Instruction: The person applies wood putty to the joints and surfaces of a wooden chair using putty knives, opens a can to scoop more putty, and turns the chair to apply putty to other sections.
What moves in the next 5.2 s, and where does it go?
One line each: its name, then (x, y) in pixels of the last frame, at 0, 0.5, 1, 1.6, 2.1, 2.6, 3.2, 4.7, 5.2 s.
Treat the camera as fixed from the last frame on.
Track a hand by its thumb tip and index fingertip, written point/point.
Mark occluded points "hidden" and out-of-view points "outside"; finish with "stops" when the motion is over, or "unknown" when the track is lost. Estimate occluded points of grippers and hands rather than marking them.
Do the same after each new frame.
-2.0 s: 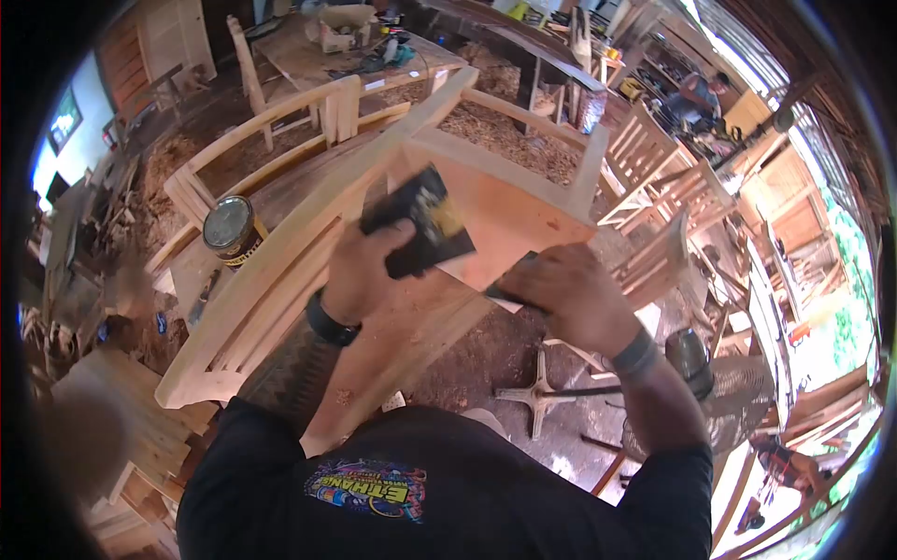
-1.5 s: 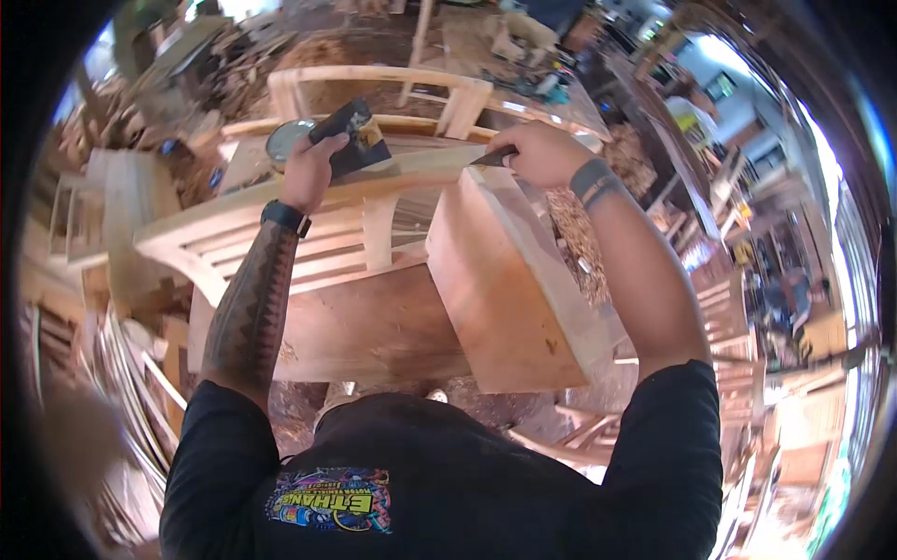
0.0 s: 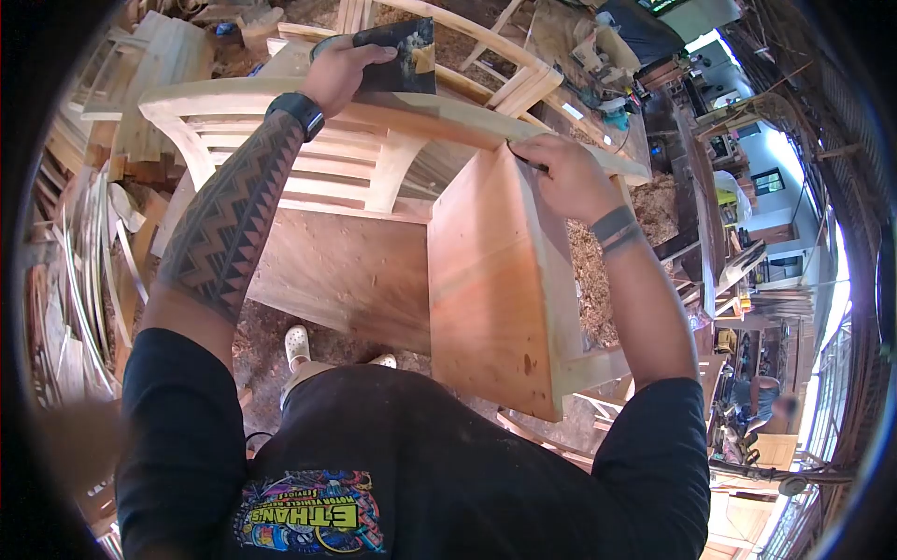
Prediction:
dark blue putty spreading knife: (527, 155) (531, 139) (512, 133) (528, 138) (534, 134) (534, 151) (536, 159) (539, 177) (553, 250)
left hand: (384, 49)/(390, 55) (387, 46)/(393, 51) (383, 44)/(388, 47) (380, 40)/(383, 37) (375, 39)/(384, 40) (367, 54)/(370, 42) (375, 52)/(380, 42) stops
right hand: (544, 165)/(518, 147) (546, 147)/(520, 134) (532, 116)/(518, 115) (545, 122)/(527, 120) (550, 143)/(523, 129) (548, 163)/(524, 148) (549, 170)/(532, 146) (562, 187)/(529, 174) (579, 262)/(548, 243)

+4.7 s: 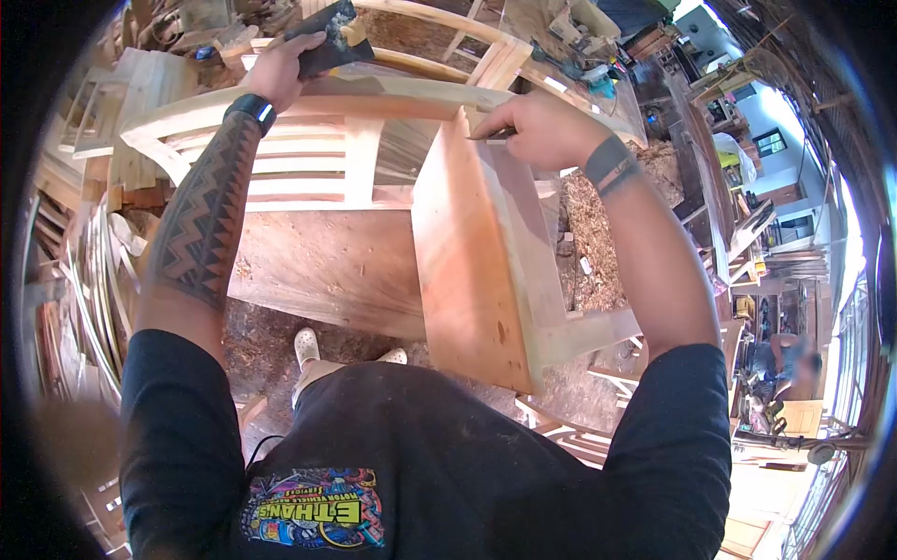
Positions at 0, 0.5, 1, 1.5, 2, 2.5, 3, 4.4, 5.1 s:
wide dark putty knife with a lump of yellow putty: (329, 38) (329, 37) (328, 36) (328, 38) (332, 39) (339, 43) (345, 39) (314, 29) (304, 26)
dark blue putty spreading knife: (492, 134) (511, 205) (536, 182) (532, 189) (489, 144) (510, 234) (534, 328) (542, 255) (554, 229)
left hand: (317, 52)/(325, 37) (317, 51)/(324, 37) (317, 63)/(322, 34) (320, 59)/(326, 31) (318, 58)/(326, 34) (321, 61)/(332, 35) (330, 63)/(340, 39) (305, 36)/(308, 23) (288, 44)/(294, 20)
right hand: (517, 141)/(482, 134) (542, 214)/(505, 199) (571, 198)/(529, 188) (567, 211)/(524, 210) (509, 152)/(475, 144) (539, 245)/(497, 229) (552, 342)/(517, 312) (558, 284)/(529, 265) (581, 250)/(546, 228)

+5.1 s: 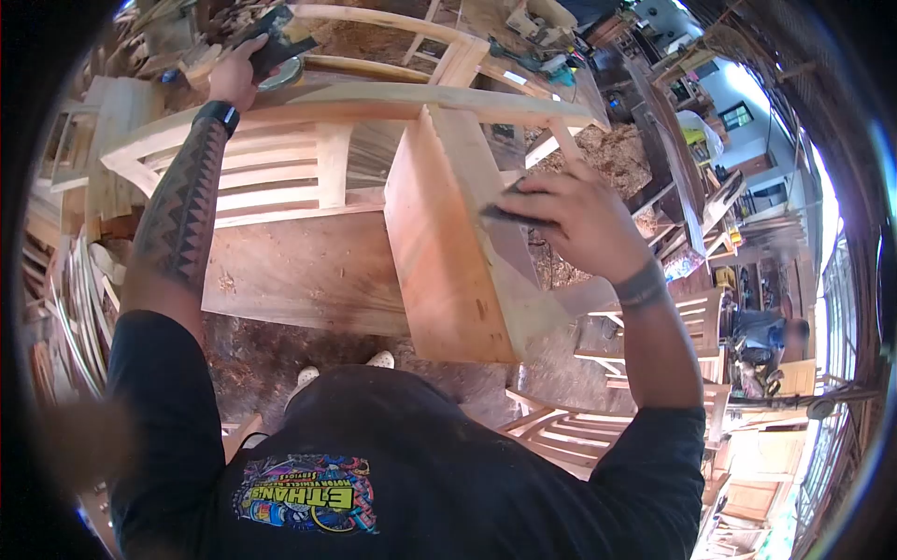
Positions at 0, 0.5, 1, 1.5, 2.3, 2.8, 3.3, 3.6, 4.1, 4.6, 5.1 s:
wide dark putty knife with a lump of yellow putty: (272, 41) (279, 50) (286, 45) (289, 41) (290, 38) (284, 42) (285, 41) (286, 58) (431, 242) (445, 328) (329, 386)
dark blue putty spreading knife: (519, 206) (512, 262) (528, 349) (533, 391) (548, 316) (526, 314) (575, 380) (610, 338) (620, 262) (590, 175) (411, 96)
left hand: (258, 59)/(262, 36) (268, 68)/(275, 35) (271, 63)/(279, 32) (272, 64)/(282, 33) (274, 42)/(278, 31) (269, 35)/(278, 34) (273, 46)/(279, 33) (276, 88)/(277, 62) (423, 237)/(428, 212) (426, 327)/(437, 301) (311, 395)/(322, 363)
right hand: (546, 223)/(510, 205) (539, 266)/(502, 252) (556, 356)/(520, 334) (560, 406)/(530, 374) (558, 326)/(537, 304) (541, 333)/(509, 310) (581, 382)/(586, 352) (618, 341)/(621, 311) (631, 260)/(624, 238) (601, 180)/(594, 155) (419, 81)/(421, 81)

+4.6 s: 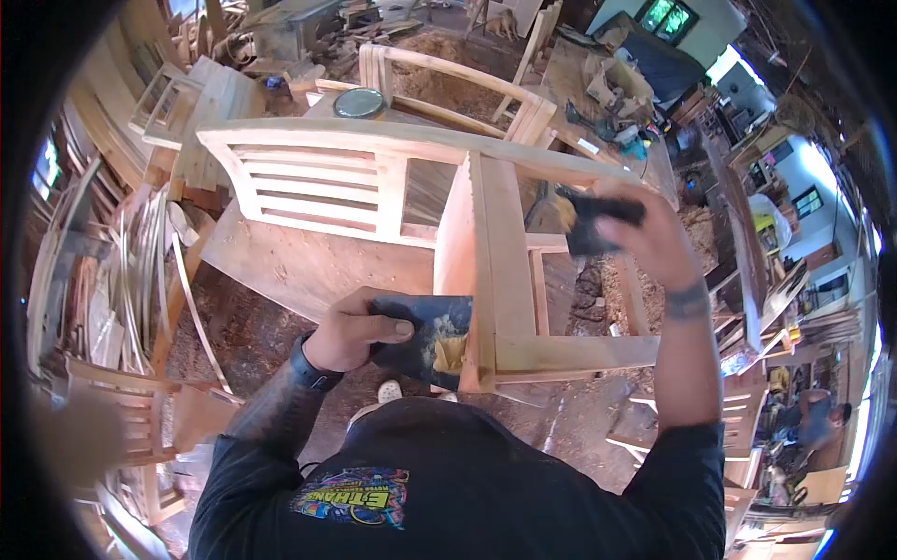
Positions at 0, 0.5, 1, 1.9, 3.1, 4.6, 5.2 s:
wide dark putty knife with a lump of yellow putty: (423, 337) (319, 363) (316, 343) (357, 287) (323, 348) (295, 434) (332, 384)
dark blue putty spreading knife: (594, 221) (456, 142) (471, 201) (623, 270) (530, 274) (563, 159) (509, 152)
left hand: (403, 329)/(424, 313) (301, 364)/(321, 344) (296, 337)/(319, 313) (325, 294)/(342, 249) (291, 349)/(307, 320) (266, 446)/(268, 411) (300, 393)/(307, 355)
right hand: (603, 226)/(602, 202) (463, 128)/(467, 129) (490, 191)/(469, 201) (638, 292)/(630, 263) (546, 283)/(526, 272) (556, 164)/(559, 160) (517, 160)/(523, 146)

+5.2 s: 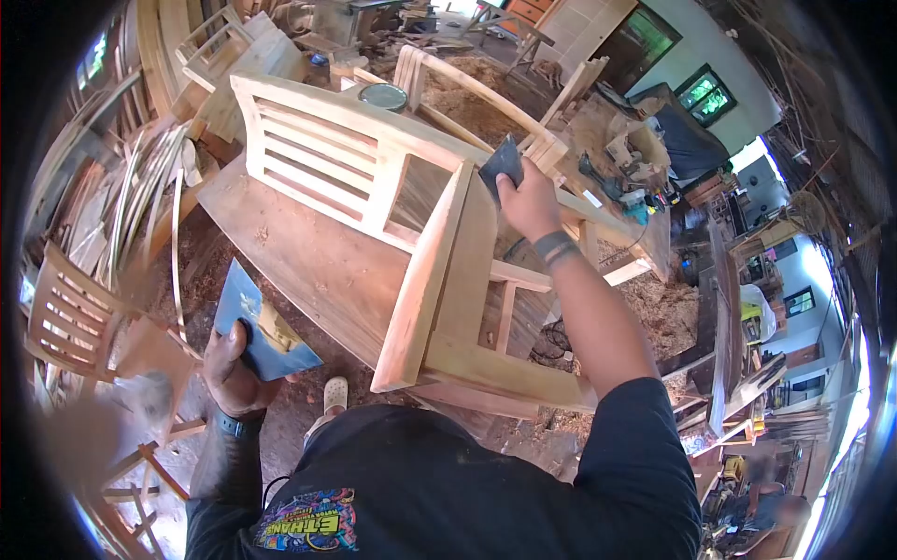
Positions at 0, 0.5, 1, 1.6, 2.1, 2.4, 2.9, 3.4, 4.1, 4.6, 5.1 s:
wide dark putty knife with a lump of yellow putty: (262, 326) (266, 311) (262, 280) (261, 269) (284, 253) (382, 201) (412, 147) (363, 222) (429, 314) (436, 326) (436, 323)
dark blue putty spreading knife: (502, 168) (498, 161) (523, 172) (503, 171) (557, 197) (441, 221) (506, 200) (487, 172) (501, 171) (495, 169) (496, 166)
left hand: (229, 320)/(249, 292) (235, 303)/(257, 275) (232, 272)/(264, 248) (233, 259)/(268, 244) (264, 245)/(289, 237) (375, 186)/(400, 181) (396, 136)/(418, 130) (348, 216)/(370, 204) (417, 313)/(446, 301) (420, 329)/(449, 319) (419, 328)/(445, 318)
right hand: (507, 176)/(517, 165) (498, 170)/(509, 161) (516, 174)/(527, 165) (507, 177)/(519, 170) (555, 198)/(567, 185) (482, 242)/(454, 215) (528, 216)/(508, 195) (499, 178)/(494, 169) (517, 177)/(502, 166) (513, 174)/(492, 164) (516, 171)/(496, 159)

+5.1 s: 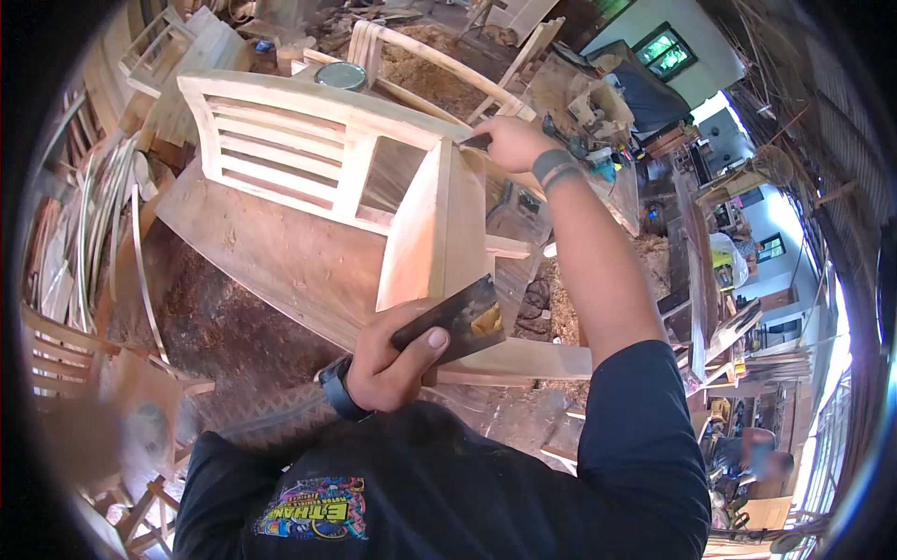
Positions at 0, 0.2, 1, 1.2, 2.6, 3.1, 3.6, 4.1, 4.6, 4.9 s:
wide dark putty knife with a lump of yellow putty: (451, 323) (449, 323) (444, 318) (430, 300) (288, 290) (330, 274) (312, 285) (320, 286) (352, 275) (353, 288)
dark blue putty spreading knife: (475, 141) (470, 143) (469, 164) (471, 182) (481, 164) (474, 317) (490, 151) (483, 211) (503, 281) (478, 152)
left hand: (437, 333)/(457, 316) (435, 331)/(456, 320) (426, 315)/(452, 301) (404, 287)/(433, 271) (254, 285)/(267, 280) (297, 262)/(314, 254) (275, 283)/(287, 269) (282, 281)/(295, 269) (317, 264)/(336, 251) (315, 280)/(331, 265)
right hand: (497, 146)/(473, 134) (490, 150)/(466, 137) (485, 176)/(462, 159) (483, 198)/(458, 177) (487, 168)/(461, 157) (489, 319)/(456, 308) (509, 163)/(487, 150) (500, 220)/(474, 202) (518, 289)/(492, 276) (496, 157)/(474, 144)

